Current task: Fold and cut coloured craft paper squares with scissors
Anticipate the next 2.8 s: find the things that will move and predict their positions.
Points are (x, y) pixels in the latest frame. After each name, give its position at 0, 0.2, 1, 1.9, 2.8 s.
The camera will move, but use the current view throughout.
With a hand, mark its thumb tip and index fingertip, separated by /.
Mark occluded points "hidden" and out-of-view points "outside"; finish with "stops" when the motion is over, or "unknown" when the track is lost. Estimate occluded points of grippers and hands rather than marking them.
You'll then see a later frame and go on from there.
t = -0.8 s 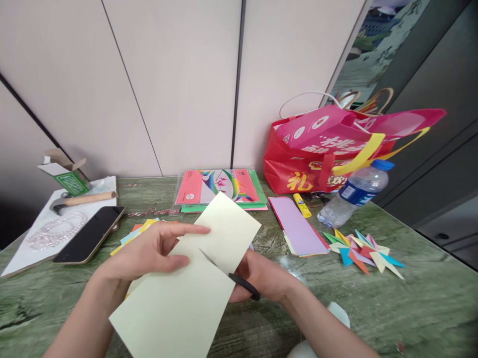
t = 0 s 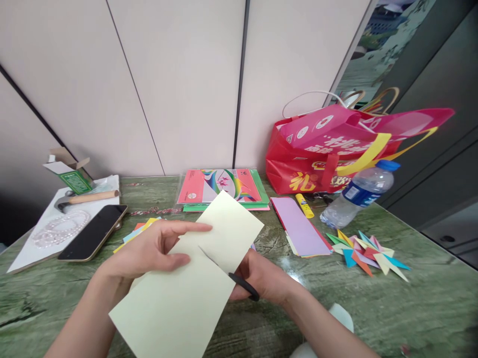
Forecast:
black-handled scissors: (234, 277) (234, 277) (233, 278) (232, 277) (242, 285)
creased pale yellow paper sheet: (191, 278) (191, 278) (193, 278) (193, 278) (202, 280)
right hand: (224, 304)/(205, 258) (223, 306)/(204, 259) (220, 301)/(205, 246) (223, 301)/(207, 248) (217, 285)/(209, 239)

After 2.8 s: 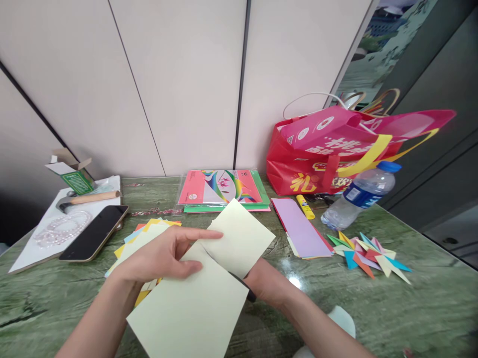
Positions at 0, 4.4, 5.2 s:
black-handled scissors: (243, 286) (240, 241) (246, 238)
creased pale yellow paper sheet: (203, 281) (224, 241) (227, 242)
right hand: (219, 286)/(211, 240) (242, 245)/(237, 240) (242, 239)/(244, 232)

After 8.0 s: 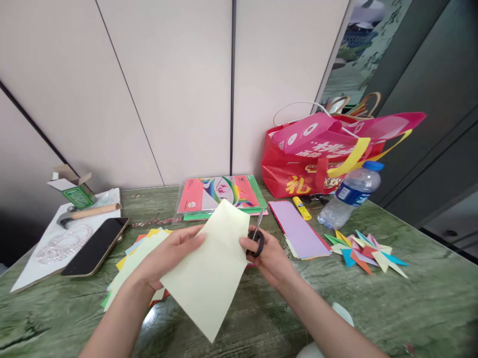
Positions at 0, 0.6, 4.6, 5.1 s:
black-handled scissors: (256, 237) (260, 241) (230, 270) (230, 270)
creased pale yellow paper sheet: (211, 266) (218, 235) hidden hidden
left hand: (207, 235)/(217, 228) (240, 250)/(230, 234) unknown
right hand: (241, 238)/(245, 230) (245, 236)/(249, 225) (215, 293)/(218, 276) (215, 290)/(218, 279)

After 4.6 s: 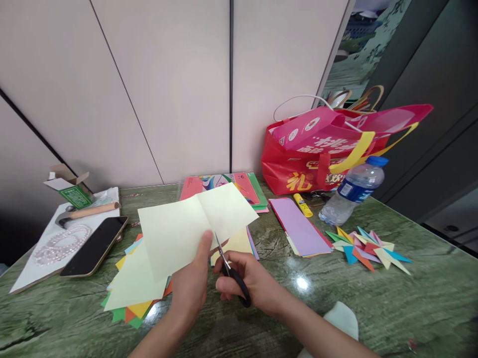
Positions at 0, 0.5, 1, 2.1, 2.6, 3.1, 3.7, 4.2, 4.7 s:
right hand: (215, 294)/(218, 276) (214, 291)/(218, 279) (216, 292)/(214, 267) (216, 281)/(220, 274) (215, 280)/(221, 276) (216, 283)/(217, 266) (216, 279)/(222, 267) (218, 275)/(222, 267) (219, 274)/(221, 268)

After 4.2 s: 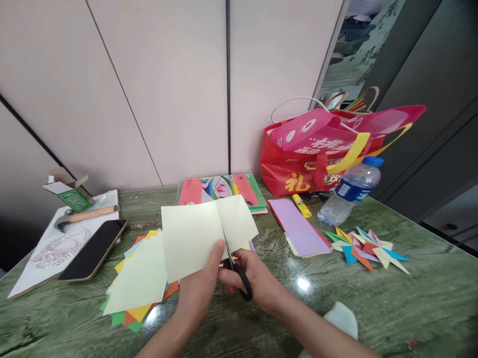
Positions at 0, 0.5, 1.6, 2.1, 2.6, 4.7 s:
creased pale yellow paper sheet: (205, 234) (205, 234) (206, 235) (199, 230) (192, 225) (190, 220)
left hand: (217, 239)/(208, 234) (216, 240)/(209, 236) (220, 241)/(219, 239) unknown
right hand: (217, 276)/(221, 268) (218, 276)/(221, 270) (219, 274)/(222, 272) (220, 272)/(225, 270) (217, 284)/(218, 274) (217, 286)/(212, 270)

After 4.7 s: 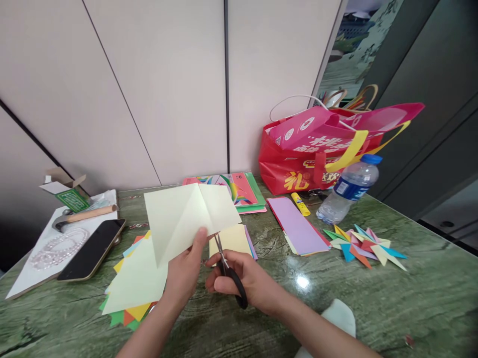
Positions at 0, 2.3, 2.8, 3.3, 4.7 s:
black-handled scissors: (226, 267) (231, 263) (231, 264) (230, 263) (237, 262)
creased pale yellow paper sheet: (188, 219) hidden (195, 223) hidden (207, 228)
right hand: (215, 285)/(210, 269) (216, 274)/(217, 270) (216, 273)/(220, 274) (216, 274)/(217, 269) (221, 270)/(217, 252)

